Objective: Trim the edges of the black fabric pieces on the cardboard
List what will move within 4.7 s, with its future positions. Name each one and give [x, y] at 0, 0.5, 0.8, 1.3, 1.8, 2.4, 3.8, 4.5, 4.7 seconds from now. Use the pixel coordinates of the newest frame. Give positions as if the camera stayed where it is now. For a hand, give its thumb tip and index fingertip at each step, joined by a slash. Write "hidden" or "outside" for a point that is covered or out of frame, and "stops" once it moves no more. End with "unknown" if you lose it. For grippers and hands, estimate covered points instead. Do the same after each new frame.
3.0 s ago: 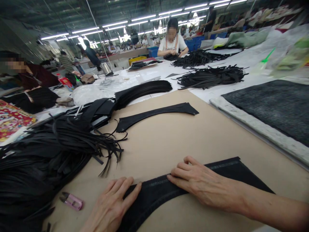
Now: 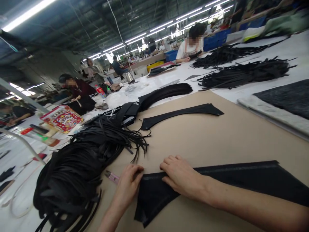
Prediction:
left hand: [140, 173]/[143, 172] [139, 177]/[143, 177] [140, 175]/[145, 177] [140, 183]/[146, 182] [128, 185]/[139, 179] [140, 190]/[152, 178] [141, 189]/[151, 180] [171, 188]/[187, 173] [171, 188]/[183, 173]
right hand: [166, 179]/[165, 175] [164, 174]/[161, 175] [161, 175]/[158, 175] [163, 179]/[162, 182] [162, 181]/[162, 182] [170, 177]/[173, 178] [182, 179]/[185, 180] [204, 174]/[209, 176] [205, 175]/[211, 177]

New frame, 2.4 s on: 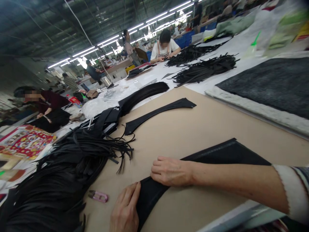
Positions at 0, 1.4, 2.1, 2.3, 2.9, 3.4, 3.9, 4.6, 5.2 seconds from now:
black curved fabric piece: [183, 169] [183, 168] [185, 166] [186, 167] [190, 166] [195, 162] [196, 162] [210, 158] [213, 155]
left hand: [128, 201]/[139, 184] [126, 201]/[137, 187] [158, 189]/[170, 169] [159, 188]/[167, 170] [174, 180]/[185, 162] [175, 179]/[188, 161] [196, 170]/[199, 152] [194, 166]/[203, 152] [203, 162]/[212, 148]
right hand: [156, 178]/[159, 178] [167, 176]/[170, 176] [185, 166]/[190, 166] [186, 166]/[191, 166] [192, 162]/[196, 162] [206, 158]/[205, 156] [208, 158]/[212, 158] [227, 147]/[223, 147] [242, 142]/[234, 141]

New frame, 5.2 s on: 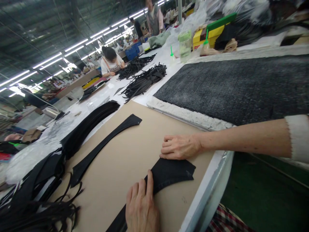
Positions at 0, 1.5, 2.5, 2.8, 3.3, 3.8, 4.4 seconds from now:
black curved fabric piece: [147, 184] [108, 227] [103, 231] [103, 231] [109, 224] outside outside
left hand: [142, 195]/[149, 172] outside/[109, 226] outside/[112, 229] outside/[111, 229] outside/[109, 222] outside/[112, 222] outside/[110, 226]
right hand: [167, 158]/[163, 158] [146, 191]/[130, 202] [115, 217]/[115, 221] [116, 220]/[114, 225] [122, 217]/[114, 222] [124, 219]/[117, 220] [126, 222]/[116, 224]

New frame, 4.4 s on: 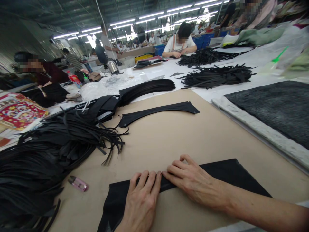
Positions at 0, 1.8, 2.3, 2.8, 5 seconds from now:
black curved fabric piece: [171, 179] [153, 111] [162, 109] stops
left hand: [153, 186]/[161, 174] [131, 110]/[130, 108] unknown
right hand: [174, 181]/[164, 176] [180, 102]/[176, 101] [206, 121]/[201, 118] unknown

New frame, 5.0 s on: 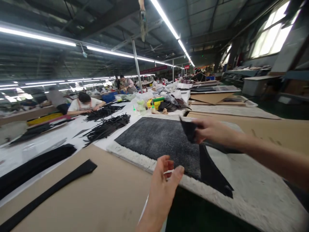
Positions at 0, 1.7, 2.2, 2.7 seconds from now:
black curved fabric piece: [212, 142] outside outside outside

